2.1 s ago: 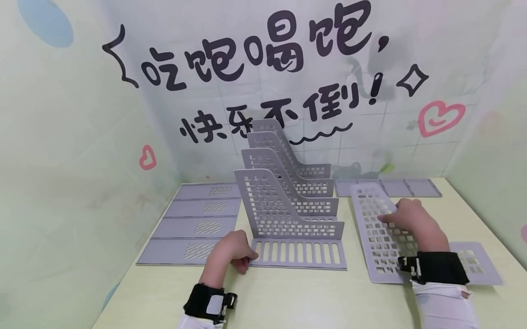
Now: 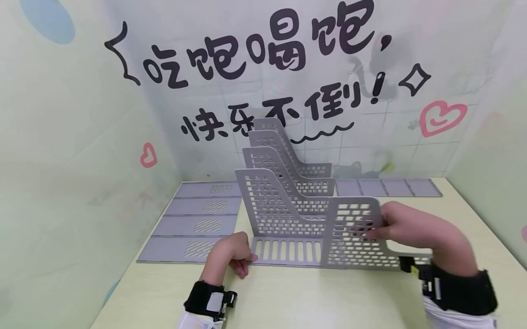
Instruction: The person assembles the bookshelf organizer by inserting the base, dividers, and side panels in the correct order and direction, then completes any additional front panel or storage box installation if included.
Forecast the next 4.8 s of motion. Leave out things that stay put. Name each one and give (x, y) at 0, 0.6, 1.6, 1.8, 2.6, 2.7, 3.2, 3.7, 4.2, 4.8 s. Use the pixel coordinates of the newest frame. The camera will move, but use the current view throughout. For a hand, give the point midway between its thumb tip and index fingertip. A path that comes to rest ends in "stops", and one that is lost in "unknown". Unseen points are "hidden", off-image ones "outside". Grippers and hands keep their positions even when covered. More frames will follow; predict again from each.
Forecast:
gray file organizer base with dividers: (290, 202) (290, 202) (290, 202) (290, 202) (290, 202) (290, 202) (293, 201) (298, 195) (318, 203) (326, 210)
gray perforated L-shaped divider: (362, 241) (331, 239) (303, 242) (291, 241) (275, 240) (275, 241) (277, 240) (273, 245) (324, 265) (328, 273)
left hand: (246, 261) (246, 261) (246, 262) (247, 261) (240, 253) (236, 232) (225, 199) (201, 213) (212, 251) (228, 254)
right hand: (358, 240) (348, 249) (335, 246) (327, 246) (310, 248) (320, 235) (336, 232) (344, 224) (352, 199) (348, 194)

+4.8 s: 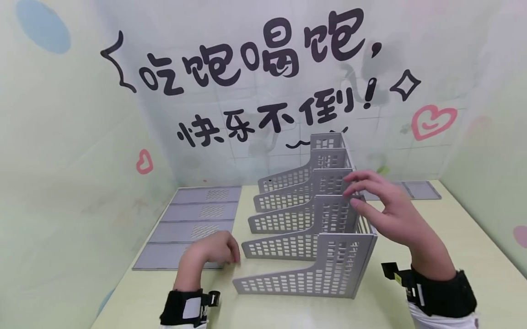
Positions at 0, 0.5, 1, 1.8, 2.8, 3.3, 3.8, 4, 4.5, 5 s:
gray perforated L-shaped divider: (323, 276) (327, 273) (336, 273) (329, 273) (327, 275) stops
wide gray back panel with vents: (193, 225) (192, 226) (208, 230) (217, 232) (217, 232) (215, 233) (196, 223) stops
left hand: (225, 259) (214, 241) (234, 250) (238, 254) stops
right hand: (342, 197) (344, 194) (361, 195) (348, 194) stops

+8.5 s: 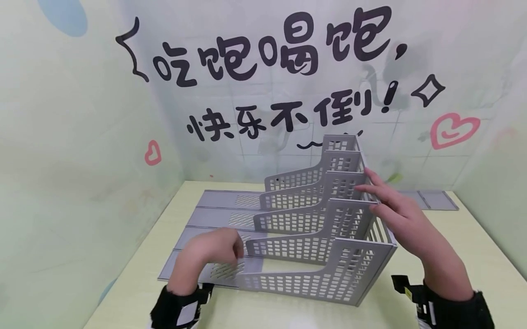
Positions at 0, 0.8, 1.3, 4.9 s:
gray file organizer base with dividers: (323, 215) (323, 215) (322, 215) (299, 229)
gray perforated L-shaped divider: (332, 279) (333, 280) (334, 279) (292, 304)
wide gray back panel with vents: (216, 225) (216, 225) (216, 225) (225, 231)
left hand: (231, 263) (256, 280) (247, 277) (217, 192)

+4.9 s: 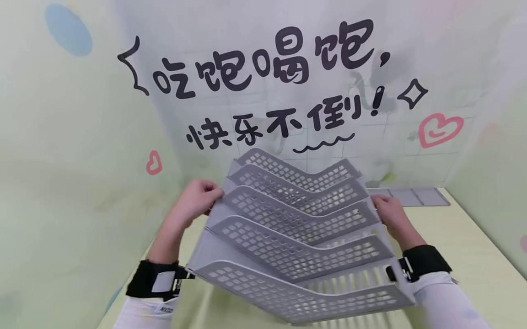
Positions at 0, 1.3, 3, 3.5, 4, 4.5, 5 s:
gray file organizer base with dividers: (296, 228) (286, 235) stops
gray perforated L-shaped divider: (292, 301) (269, 281) (270, 288) stops
wide gray back panel with vents: (226, 233) (224, 218) (223, 228) stops
narrow gray front panel: (405, 196) (405, 196) (400, 201) (406, 231) (412, 263) (384, 245) (358, 235)
left hand: (217, 197) (262, 140) (268, 181) stops

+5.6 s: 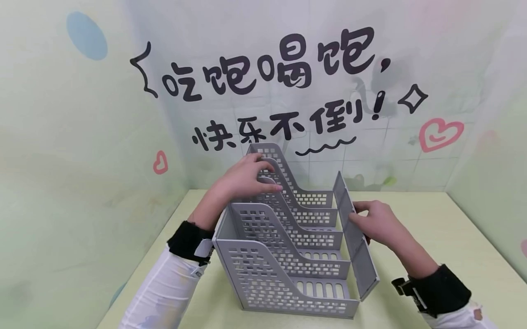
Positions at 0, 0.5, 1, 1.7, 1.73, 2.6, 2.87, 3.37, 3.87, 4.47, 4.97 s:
gray file organizer base with dividers: (289, 235) (289, 235) (289, 235) (289, 235) (289, 235) (289, 235) (289, 235) (289, 235) (289, 235) (296, 235) (307, 241)
gray perforated L-shaped divider: (271, 285) (271, 285) (271, 285) (271, 285) (271, 285) (271, 285) (271, 285) (271, 285) (271, 285) (279, 290) (259, 249)
wide gray back panel with vents: (226, 225) (226, 225) (226, 225) (226, 225) (226, 225) (226, 225) (226, 225) (226, 225) (226, 225) (236, 196) (292, 194)
narrow gray front panel: (354, 233) (353, 236) (351, 236) (350, 238) (350, 237) (350, 240) (347, 246) (346, 249) (346, 250) (347, 251) (327, 312)
right hand: (341, 210) (338, 211) (337, 205) (337, 207) (337, 207) (329, 208) (325, 214) (324, 221) (324, 223) (323, 228) (323, 298)

